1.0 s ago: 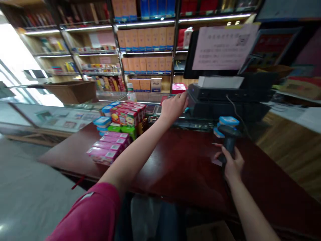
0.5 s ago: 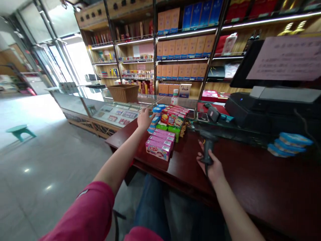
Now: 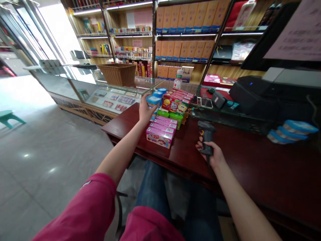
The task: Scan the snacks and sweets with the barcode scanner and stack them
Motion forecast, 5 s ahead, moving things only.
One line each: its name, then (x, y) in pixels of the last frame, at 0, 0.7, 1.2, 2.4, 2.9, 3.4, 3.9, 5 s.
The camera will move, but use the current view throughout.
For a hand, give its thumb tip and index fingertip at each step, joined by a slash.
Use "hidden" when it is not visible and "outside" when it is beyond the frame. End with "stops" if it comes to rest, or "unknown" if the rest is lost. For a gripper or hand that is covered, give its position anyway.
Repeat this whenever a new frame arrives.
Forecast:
black barcode scanner: (207, 135) (260, 147) (254, 142) hidden outside outside outside (196, 133)
blue-lidded snack tub: (153, 101) (218, 124) (222, 126) (283, 146) (289, 148) stops
left hand: (158, 105)/(151, 94) (213, 122)/(217, 121) (217, 121)/(220, 122) (293, 152)/(302, 146) (296, 153)/(305, 152) (296, 152)/(297, 149) (277, 163)/(285, 156) (156, 114)/(155, 109)
right hand: (204, 142)/(204, 136) (253, 151)/(255, 148) (246, 146)/(247, 146) unknown

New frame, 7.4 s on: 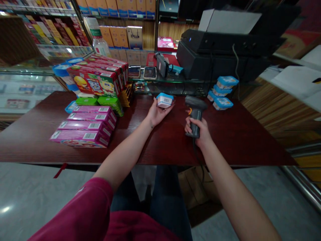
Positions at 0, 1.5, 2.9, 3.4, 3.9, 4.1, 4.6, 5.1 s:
black barcode scanner: (196, 112) (265, 116) (214, 113) (126, 112) (128, 112) (128, 112) (138, 115) (182, 120)
blue-lidded snack tub: (165, 100) (227, 99) stops
blue-lidded snack tub: (72, 107) (72, 107) (72, 107) (72, 107) (77, 108) (72, 109) outside (154, 99)
left hand: (156, 97)/(166, 95) (236, 106)/(238, 96) (179, 73)/(190, 66) (22, 70)/(31, 65) (85, 112)/(83, 104) (81, 113)/(78, 106) outside/(6, 66) (141, 87)/(157, 89)
right hand: (190, 119)/(191, 115) (265, 113)/(265, 114) (219, 110)/(213, 109) (121, 115)/(125, 110) (123, 116)/(126, 112) (123, 117)/(125, 113) (132, 121)/(134, 114) (174, 124)/(175, 120)

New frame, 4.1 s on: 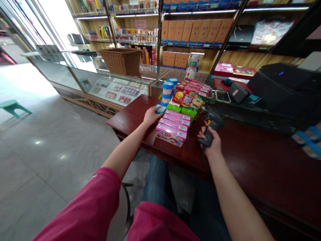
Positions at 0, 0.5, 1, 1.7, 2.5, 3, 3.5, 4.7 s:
black barcode scanner: (212, 125) (221, 131) (272, 150) (259, 151) (320, 166) outside outside (318, 169)
blue-lidded snack tub: (160, 109) (162, 86) (244, 122) (228, 127) (252, 129) outside outside outside
left hand: (162, 113)/(160, 108) (151, 82)/(165, 82) (231, 109)/(244, 114) (219, 116)/(229, 120) (244, 120)/(252, 123) outside outside (263, 141)/(271, 124)
right hand: (207, 128)/(206, 125) (216, 133)/(213, 128) (263, 152)/(258, 148) (249, 153)/(247, 150) (304, 163)/(305, 163) outside outside (311, 174)/(297, 164)

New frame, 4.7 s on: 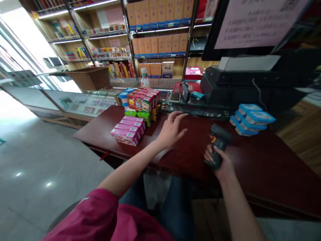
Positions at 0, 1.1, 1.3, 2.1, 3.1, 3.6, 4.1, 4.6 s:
black barcode scanner: (219, 143) (155, 167) (157, 169) (243, 141) (245, 141) (213, 137) (159, 139) (186, 141)
pink biscuit box: (124, 137) (138, 142) (140, 143) (197, 131) (221, 115) stops
pink biscuit box: (128, 129) (128, 129) (128, 129) (128, 129) (128, 129) (128, 129) (130, 133) (137, 134)
left hand: (187, 129)/(187, 115) (125, 149)/(125, 140) (126, 150)/(127, 142) (185, 134)/(190, 125) (208, 123)/(215, 109) (178, 136)/(185, 126) (126, 139)/(122, 126) (129, 139)/(132, 132)
right hand: (213, 148)/(212, 142) (145, 177)/(152, 169) (147, 178)/(154, 171) (233, 145)/(238, 141) (236, 143)/(235, 139) (211, 142)/(206, 138) (158, 147)/(157, 141) (182, 146)/(182, 139)

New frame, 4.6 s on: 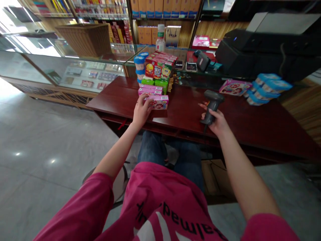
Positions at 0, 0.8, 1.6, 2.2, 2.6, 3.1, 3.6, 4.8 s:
black barcode scanner: (212, 104) (221, 106) (240, 105) (263, 107) (259, 104) (205, 98) (186, 103) (210, 105)
pink biscuit box: (158, 102) (198, 96) (207, 98) (238, 91) (240, 90) (238, 88) stops
pink biscuit box: (149, 92) (149, 92) (149, 92) (149, 92) (149, 92) (149, 92) (155, 98) (168, 103)
left hand: (151, 107)/(153, 100) (189, 96)/(193, 93) (200, 96)/(204, 91) (227, 92)/(239, 85) (224, 95)/(236, 82) (169, 102)/(176, 90) (149, 100)/(147, 91) (159, 103)/(161, 98)
right hand: (207, 110)/(206, 104) (217, 110)/(216, 110) (237, 105)/(234, 106) (259, 104)/(257, 108) (255, 104)/(253, 105) (201, 106)/(200, 100) (186, 112)/(182, 107) (207, 112)/(206, 109)

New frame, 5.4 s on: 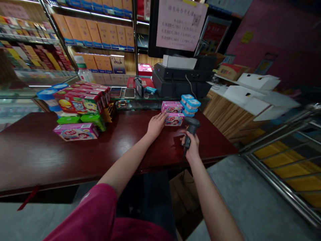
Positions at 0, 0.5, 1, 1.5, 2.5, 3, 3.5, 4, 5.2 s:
black barcode scanner: (191, 129) (189, 128) (174, 131) (123, 135) (157, 135) (163, 132) (191, 130) (184, 127) (115, 133)
blue-lidded snack tub: (45, 95) (45, 95) (45, 95) (45, 95) (45, 95) (45, 95) (45, 95) (45, 95) (36, 94)
pink biscuit box: (174, 119) (173, 112) stops
pink biscuit box: (77, 132) (77, 132) (77, 132) (77, 135) (135, 125) (136, 127) (172, 119) (173, 114) (154, 120)
left hand: (163, 122)/(168, 114) (165, 117)/(168, 107) (117, 136)/(123, 124) (69, 141)/(61, 126) (126, 130)/(128, 125) (127, 129)/(128, 120) (163, 121)/(166, 116) (164, 118)/(167, 109) (49, 99)/(32, 90)
right hand: (187, 132)/(187, 131) (185, 131)/(185, 130) (175, 134)/(171, 133) (126, 139)/(120, 137) (156, 141)/(154, 139) (164, 138)/(160, 135) (190, 130)/(188, 130) (182, 130)/(181, 129) (114, 134)/(112, 134)

